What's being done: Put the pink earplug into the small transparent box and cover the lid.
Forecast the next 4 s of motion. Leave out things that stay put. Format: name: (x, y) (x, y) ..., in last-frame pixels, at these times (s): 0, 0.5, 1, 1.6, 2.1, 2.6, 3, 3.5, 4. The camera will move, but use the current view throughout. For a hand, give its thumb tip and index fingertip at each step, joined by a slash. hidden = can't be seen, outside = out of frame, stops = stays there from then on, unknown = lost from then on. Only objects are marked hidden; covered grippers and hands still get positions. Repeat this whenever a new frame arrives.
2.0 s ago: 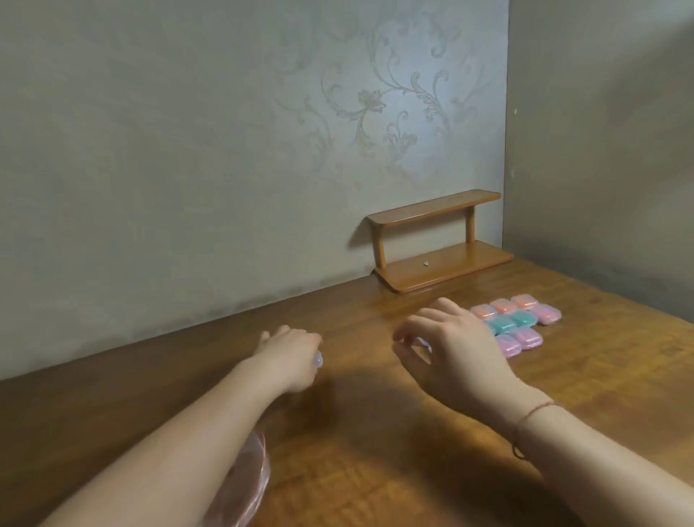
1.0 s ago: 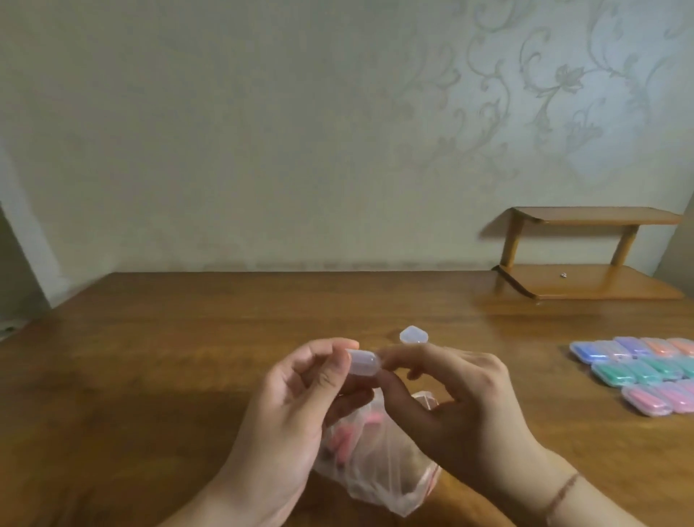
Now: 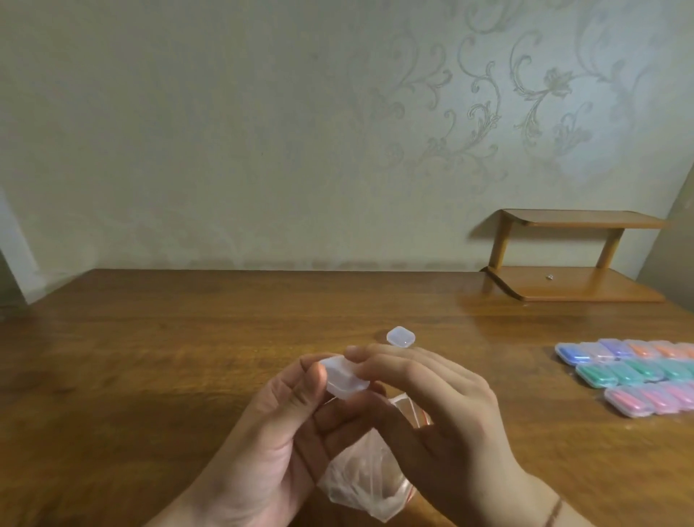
small transparent hinged box: (344, 376) (343, 375) (351, 387) (304, 347) (307, 353) (336, 363) (335, 370) (321, 378) (316, 375)
pink foam earplug: hidden hidden hidden hidden hidden (355, 362) (336, 388) (324, 395) (319, 391)
left hand: (332, 399)/(369, 365) (340, 406)/(361, 373) (395, 446)/(396, 395) (299, 345)/(315, 345) (301, 348)/(322, 354) (329, 364)/(350, 349) (339, 372)/(364, 363) (325, 381)/(335, 374) (319, 379)/(330, 374)
right hand: (355, 381)/(359, 368) (362, 379)/(372, 383) (362, 376)/(349, 371) (366, 437)/(377, 463) (376, 420)/(371, 423) (359, 377)/(363, 367) (343, 401)/(338, 393) (385, 454)/(371, 451) (331, 459)/(341, 415)

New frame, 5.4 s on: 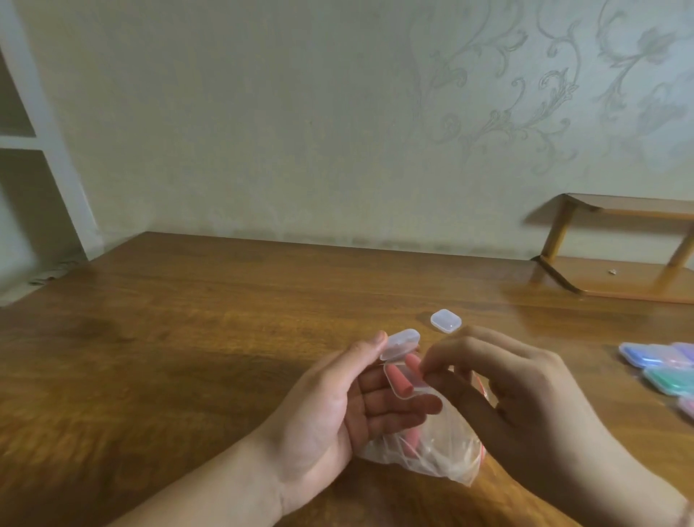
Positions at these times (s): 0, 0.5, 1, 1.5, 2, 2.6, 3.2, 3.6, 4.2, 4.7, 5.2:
small transparent hinged box: (404, 367) (410, 364) (428, 362) outside outside outside outside hidden hidden hidden hidden
small transparent hinged box: (446, 321) (446, 321) (446, 321) (446, 321) (446, 321) (446, 321) (458, 330) (435, 309) (419, 333) (409, 338) (418, 346)
pink foam earplug: (398, 380) (401, 368) (418, 363) outside outside outside outside hidden hidden hidden hidden
pink foam earplug: (415, 366) (415, 364) (433, 363) outside outside outside outside hidden hidden hidden hidden
left hand: (388, 329)/(425, 346) (409, 382)/(414, 330) (417, 377)/(414, 336) outside/(681, 329) outside outside (470, 330)/(484, 327) (461, 312)/(431, 270) (396, 310)/(435, 322) (390, 323)/(429, 334) (395, 322)/(435, 341)
right hand: (429, 376)/(421, 374) (431, 359)/(422, 338) (420, 394)/(423, 340) (658, 335)/(653, 339) outside outside (663, 342)/(663, 332) (441, 314)/(436, 290) (428, 342)/(429, 312) (427, 342)/(425, 323) (421, 356)/(425, 321)

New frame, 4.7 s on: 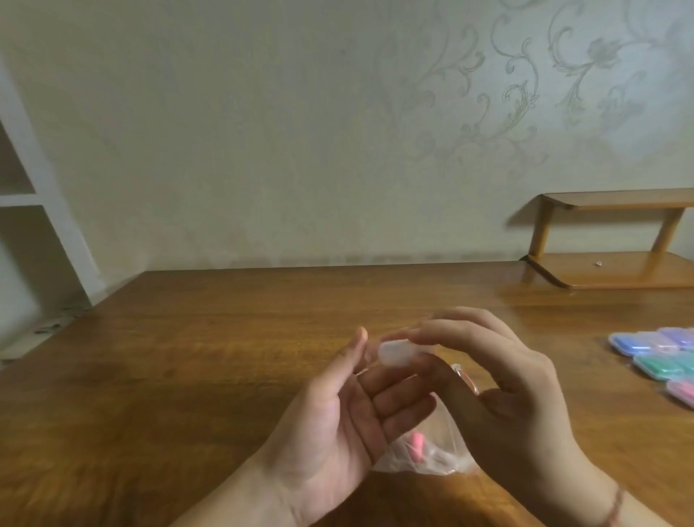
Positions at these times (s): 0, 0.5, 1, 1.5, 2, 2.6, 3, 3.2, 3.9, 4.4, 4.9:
small transparent hinged box: (399, 352) (407, 359) (400, 355) (400, 355) (407, 352) (396, 360) (405, 369) (422, 379) (350, 352) (350, 355) (392, 361)
pink foam earplug: (416, 447) (416, 447) (416, 447) (416, 447) (416, 447) (416, 447) (416, 447) (416, 447) (416, 447) (456, 391) (403, 365)
left hand: (377, 341)/(418, 347) (380, 341)/(422, 353) (393, 361)/(419, 353) (399, 365)/(414, 358) (392, 343)/(435, 342) (412, 380)/(410, 349) (423, 381)/(422, 366) (429, 417)/(436, 386) (352, 347)/(369, 353) (346, 346)/(365, 354) (392, 361)/(420, 366)
right hand: (414, 355)/(409, 338) (408, 369)/(408, 337) (422, 359)/(420, 351) (425, 357)/(424, 362) (416, 363)/(408, 320) (416, 365)/(422, 370) (424, 358)/(435, 374) (436, 338)/(432, 347) (410, 460)/(405, 444) (443, 399)/(447, 386) (400, 383)/(393, 368)

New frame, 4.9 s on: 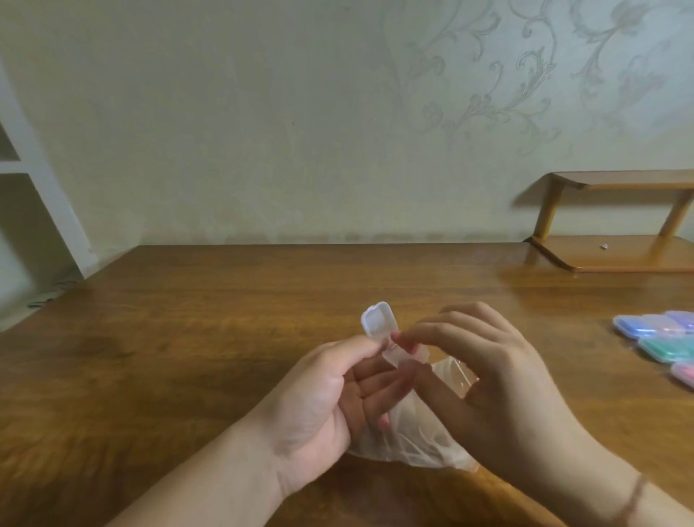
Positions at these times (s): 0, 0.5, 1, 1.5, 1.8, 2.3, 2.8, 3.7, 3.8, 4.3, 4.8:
small transparent hinged box: (393, 338) (365, 328) (346, 346) (350, 347) (351, 348) (354, 349) (357, 328) (381, 346) (385, 343) (433, 322) outside
pink foam earplug: (403, 342) (369, 341) (356, 360) (360, 362) (360, 363) (364, 365) (363, 348) (372, 353) (375, 346) (461, 328) outside
pink foam earplug: (384, 420) (384, 420) (384, 420) (384, 420) (364, 409) (367, 411) (421, 339) (383, 347) (386, 343) (502, 323) outside
left hand: (393, 337)/(422, 343) (370, 322)/(390, 331) (368, 359)/(371, 344) (368, 361)/(373, 346) (367, 366)/(374, 349) (370, 368)/(379, 352) (368, 336)/(375, 319) (383, 336)/(392, 316) (401, 344)/(393, 307) (451, 340)/(438, 294) outside
right hand: (401, 360)/(394, 345) (468, 318)/(475, 323) (376, 423)/(371, 391) (376, 439)/(368, 407) (369, 411)/(367, 398) (368, 415)/(363, 410) (455, 354)/(446, 356) (425, 348)/(423, 351) (427, 341)/(419, 342) (435, 317)/(422, 320) outside

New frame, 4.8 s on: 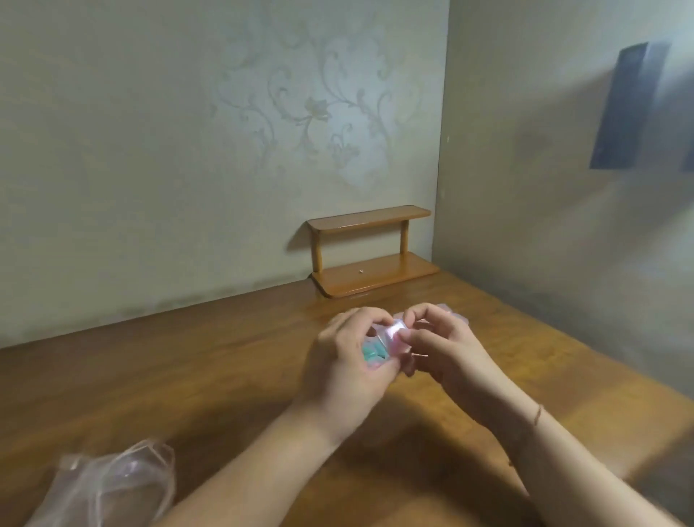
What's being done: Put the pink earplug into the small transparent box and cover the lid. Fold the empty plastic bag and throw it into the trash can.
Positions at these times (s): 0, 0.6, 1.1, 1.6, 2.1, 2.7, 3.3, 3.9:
small transparent hinged box: (394, 337) (472, 328) (467, 329) hidden hidden hidden hidden hidden
clear plastic zip bag: (106, 489) (106, 489) (106, 489) (106, 489) (96, 521) (66, 416) (56, 451) outside
pink foam earplug: (391, 341) (469, 329) (465, 331) hidden hidden hidden hidden hidden
pink foam earplug: (399, 338) (478, 328) (473, 329) hidden hidden hidden hidden hidden
left hand: (410, 356)/(394, 323) (471, 328)/(470, 316) (467, 337)/(465, 314) (243, 407)/(256, 365) (69, 468)/(69, 471) outside outside (6, 397)/(19, 398)
right hand: (396, 335)/(401, 331) (477, 316)/(483, 326) (476, 312)/(482, 322) (359, 331)/(374, 322) (116, 450)/(110, 449) (113, 389)/(123, 402) (136, 418)/(145, 368) (35, 418)/(66, 401)

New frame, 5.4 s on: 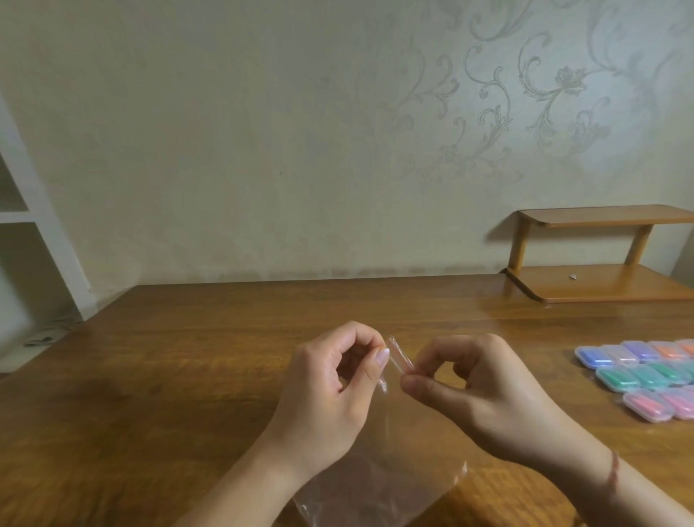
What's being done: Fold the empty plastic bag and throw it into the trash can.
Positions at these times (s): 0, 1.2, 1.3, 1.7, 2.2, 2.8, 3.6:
clear plastic zip bag: (385, 446) (413, 388) (397, 359) (409, 346) (421, 355) outside hidden
left hand: (385, 347)/(387, 361) (379, 365)/(383, 366) (368, 347)/(373, 345) (358, 340)/(380, 333) (402, 388)/(403, 339) outside unknown
right hand: (399, 381)/(407, 389) (476, 295)/(455, 307) (494, 295)/(439, 306) (457, 337)/(434, 303) (447, 362)/(452, 285) outside unknown

